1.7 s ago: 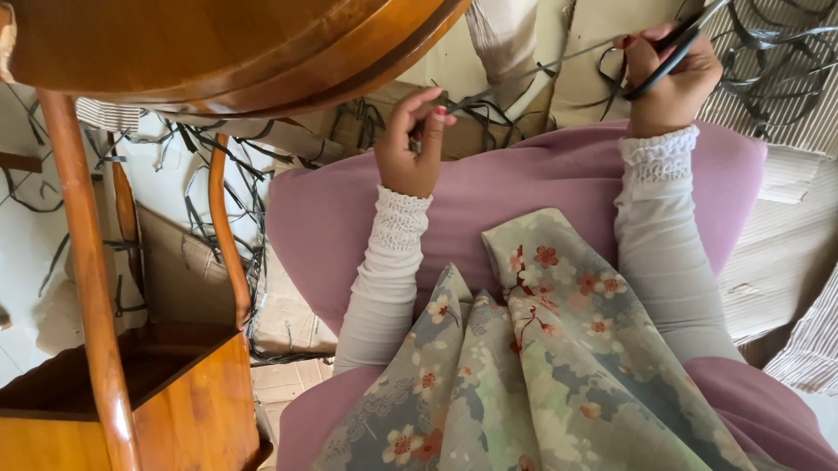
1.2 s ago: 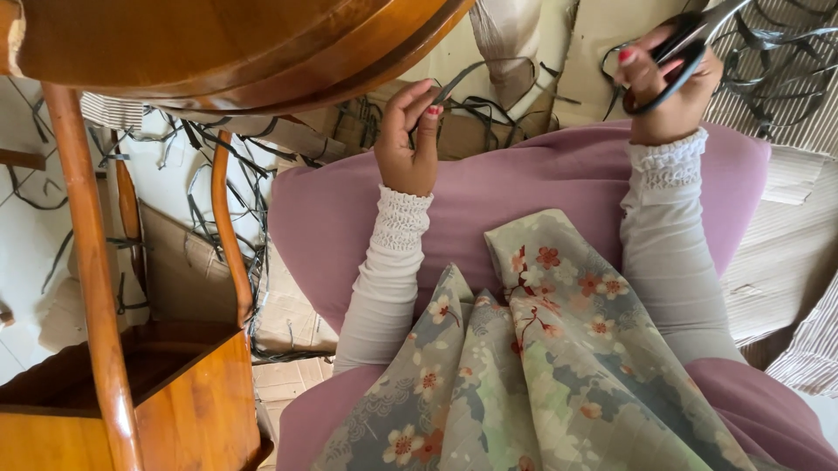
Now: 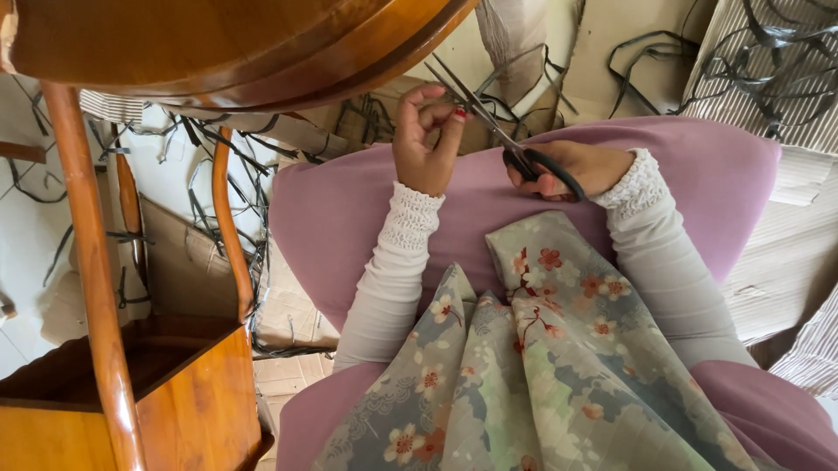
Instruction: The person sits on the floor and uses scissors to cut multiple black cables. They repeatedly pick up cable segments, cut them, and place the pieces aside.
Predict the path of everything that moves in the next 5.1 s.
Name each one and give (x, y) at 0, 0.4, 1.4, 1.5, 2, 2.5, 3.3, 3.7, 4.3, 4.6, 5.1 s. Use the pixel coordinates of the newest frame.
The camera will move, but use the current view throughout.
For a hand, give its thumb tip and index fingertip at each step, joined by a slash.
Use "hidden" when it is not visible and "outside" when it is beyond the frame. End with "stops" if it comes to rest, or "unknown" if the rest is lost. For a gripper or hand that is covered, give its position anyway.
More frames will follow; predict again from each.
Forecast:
black-handled scissors: (508, 141) (512, 140) (548, 96) (577, 81) (638, 55) (584, 77) (534, 118) (545, 128) (498, 152) (490, 152) (490, 152)
black plastic tie strip: (469, 99) (468, 104) (510, 135) (495, 131) (477, 114) (460, 132) (377, 103) (407, 107) (398, 97) (413, 110) (490, 81)
left hand: (457, 116)/(441, 94) (455, 116)/(439, 102) (501, 139)/(481, 84) (497, 132)/(475, 81) (465, 116)/(476, 105) (454, 111)/(462, 98) (368, 116)/(347, 111) (395, 111)/(385, 100) (388, 111)/(399, 125) (387, 107)/(396, 112) (435, 68)/(443, 71)
right hand: (537, 189)/(522, 189) (531, 163)/(544, 185) (521, 130)/(523, 125) (542, 105)/(546, 102) (600, 57)/(612, 50) (537, 105)/(545, 97) (544, 137)/(553, 132) (564, 146)/(582, 151) (509, 172)/(538, 161) (505, 142)/(503, 127) (537, 82)/(535, 83)

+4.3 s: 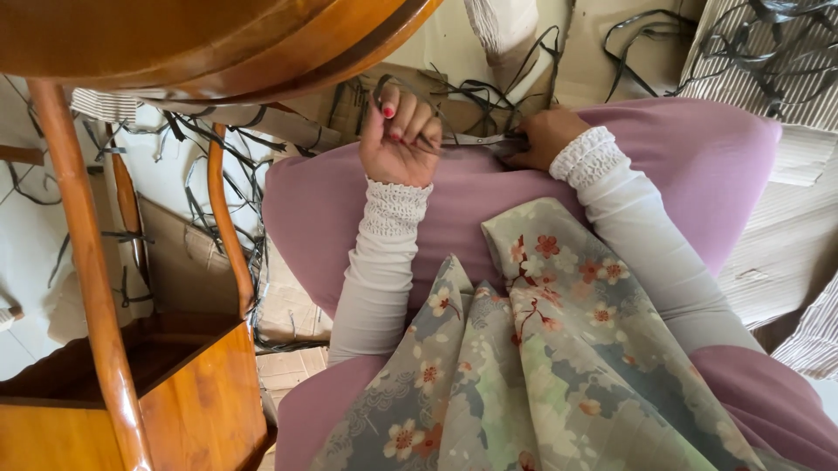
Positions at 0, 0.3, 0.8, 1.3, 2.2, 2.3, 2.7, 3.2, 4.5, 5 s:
black plastic tie strip: (386, 86) (403, 99) (480, 67) outside outside outside outside outside (515, 13) outside
left hand: (376, 101)/(388, 115) (375, 97)/(385, 102) (424, 55)/(432, 58) (490, 32)/(480, 36) (440, 30)/(439, 9) (438, 29)/(436, 9) (413, 25)/(406, 8) (391, 26)/(379, 13) outside (491, 102)/(505, 7)
right hand: (505, 161)/(535, 149) (499, 129)/(496, 114) (529, 66)/(526, 68) outside outside outside outside outside (498, 5)/(490, 10) (487, 51)/(468, 32)

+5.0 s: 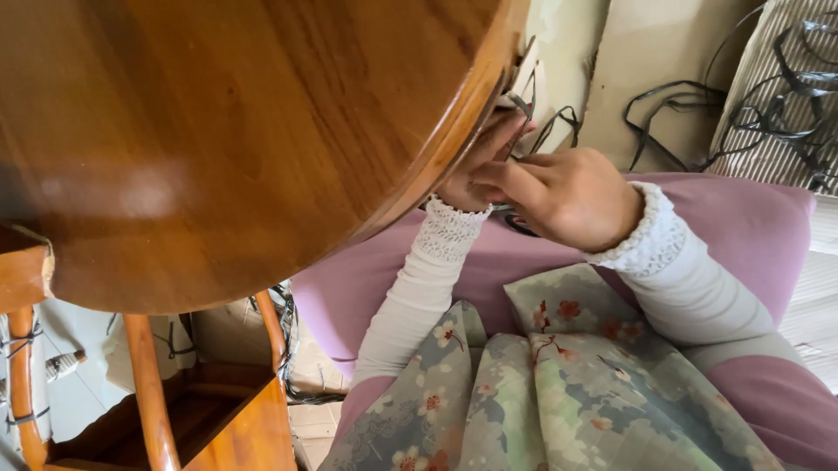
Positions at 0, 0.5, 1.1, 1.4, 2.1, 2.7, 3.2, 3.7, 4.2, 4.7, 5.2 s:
black plastic tie strip: (521, 118) (525, 115) (518, 124) (518, 135) (518, 148) (524, 163) (517, 153) (517, 149) (503, 144) (502, 128) (498, 130)
left hand: (509, 201)/(519, 124) (516, 141)/(524, 125) (509, 132)/(513, 117) (508, 141)/(520, 129) (504, 151)/(516, 132) (506, 161)/(521, 151) (496, 149)/(515, 135) (497, 147)/(515, 132) (499, 141)/(513, 134) (493, 132)/(489, 111) (496, 144)/(477, 115)
right hand: (501, 188)/(482, 171) (526, 145)/(516, 131) (546, 129)/(523, 140) (550, 153)/(524, 175) (633, 217)/(639, 209) (634, 251)/(627, 246) (650, 308)/(648, 297) (733, 326)/(728, 316) (574, 120)/(574, 94) (523, 133)/(510, 140) (521, 120)/(512, 114)

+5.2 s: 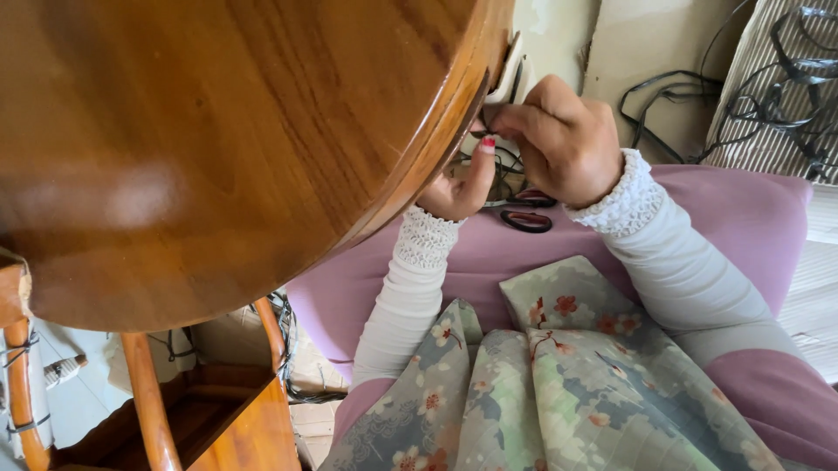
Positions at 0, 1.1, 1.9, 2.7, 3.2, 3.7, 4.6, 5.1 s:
black plastic tie strip: (487, 126) (494, 113) (508, 109) (488, 106) (501, 95) (527, 111) (506, 108) (500, 107)
left hand: (486, 141)/(465, 111) (453, 149)/(443, 131) (477, 153)/(481, 148) (485, 119)/(469, 109) (479, 115)/(482, 109) (488, 119)/(505, 100) (498, 118)/(491, 104) (496, 125)/(481, 105)
right hand: (510, 115)/(501, 110) (525, 91)/(530, 99) (570, 93)/(558, 115) (504, 91)/(518, 85) (527, 81)/(532, 94) (544, 161)/(540, 150) (526, 109)/(520, 112) (528, 112)/(515, 105)

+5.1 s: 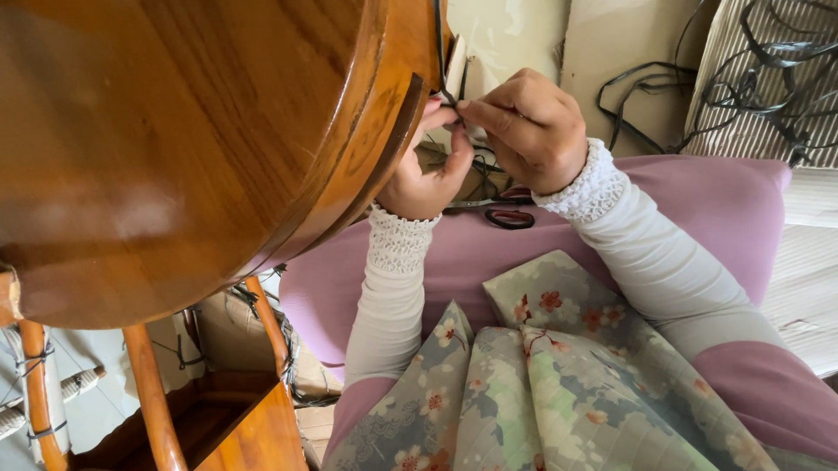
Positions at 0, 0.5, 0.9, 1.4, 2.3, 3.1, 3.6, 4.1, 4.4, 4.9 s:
black plastic tie strip: (454, 105) (460, 109) (463, 117) (451, 135) (456, 118) (460, 112) hidden hidden hidden hidden
black plastic tie strip: hidden hidden hidden hidden hidden hidden (479, 172) (473, 161) (470, 157) (474, 164)
left hand: (454, 122)/(434, 104) (453, 123)/(432, 112) (458, 123)/(459, 111) (447, 140)/(436, 126) (453, 135)/(446, 123) (423, 135)/(421, 119) (444, 221)/(432, 203) (455, 223)/(446, 223) (457, 210)/(445, 212) (444, 205)/(462, 181)
right hand: (480, 108)/(466, 102) (488, 98)/(469, 106) (466, 112)/(464, 117) (465, 121)/(457, 131) (475, 109)/(456, 123) (490, 80)/(502, 80) (521, 205)/(528, 196) (490, 163)/(519, 165) (495, 167)/(498, 166) (505, 156)/(502, 155)

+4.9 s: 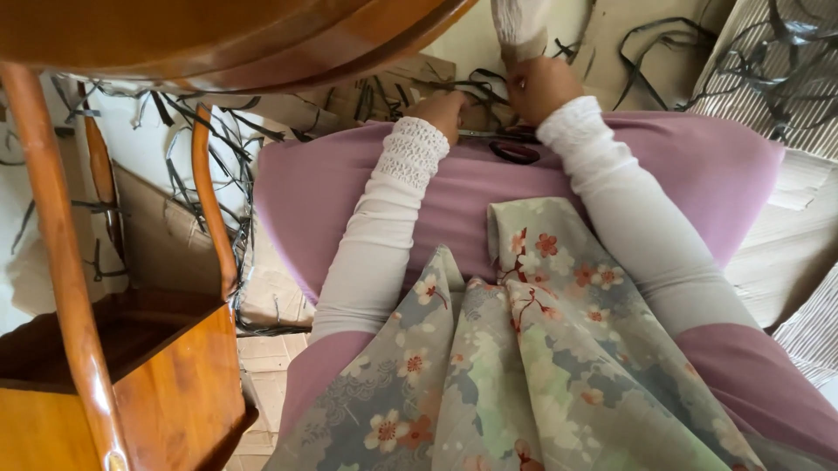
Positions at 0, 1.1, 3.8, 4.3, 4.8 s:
black plastic tie strip: (492, 81) (528, 93) outside stops
long looped black plastic strip: (655, 42) (655, 42) (598, 78) (528, 113) (572, 65)
left hand: (444, 129)/(466, 107) (508, 92)/(509, 63) (523, 117)/(526, 143) (551, 146)/(540, 153) (540, 106)/(535, 129)
right hand: (516, 88)/(512, 87) (535, 83)/(535, 87) (664, 46)/(663, 46) (506, 138)/(513, 131) (710, 35)/(697, 8)

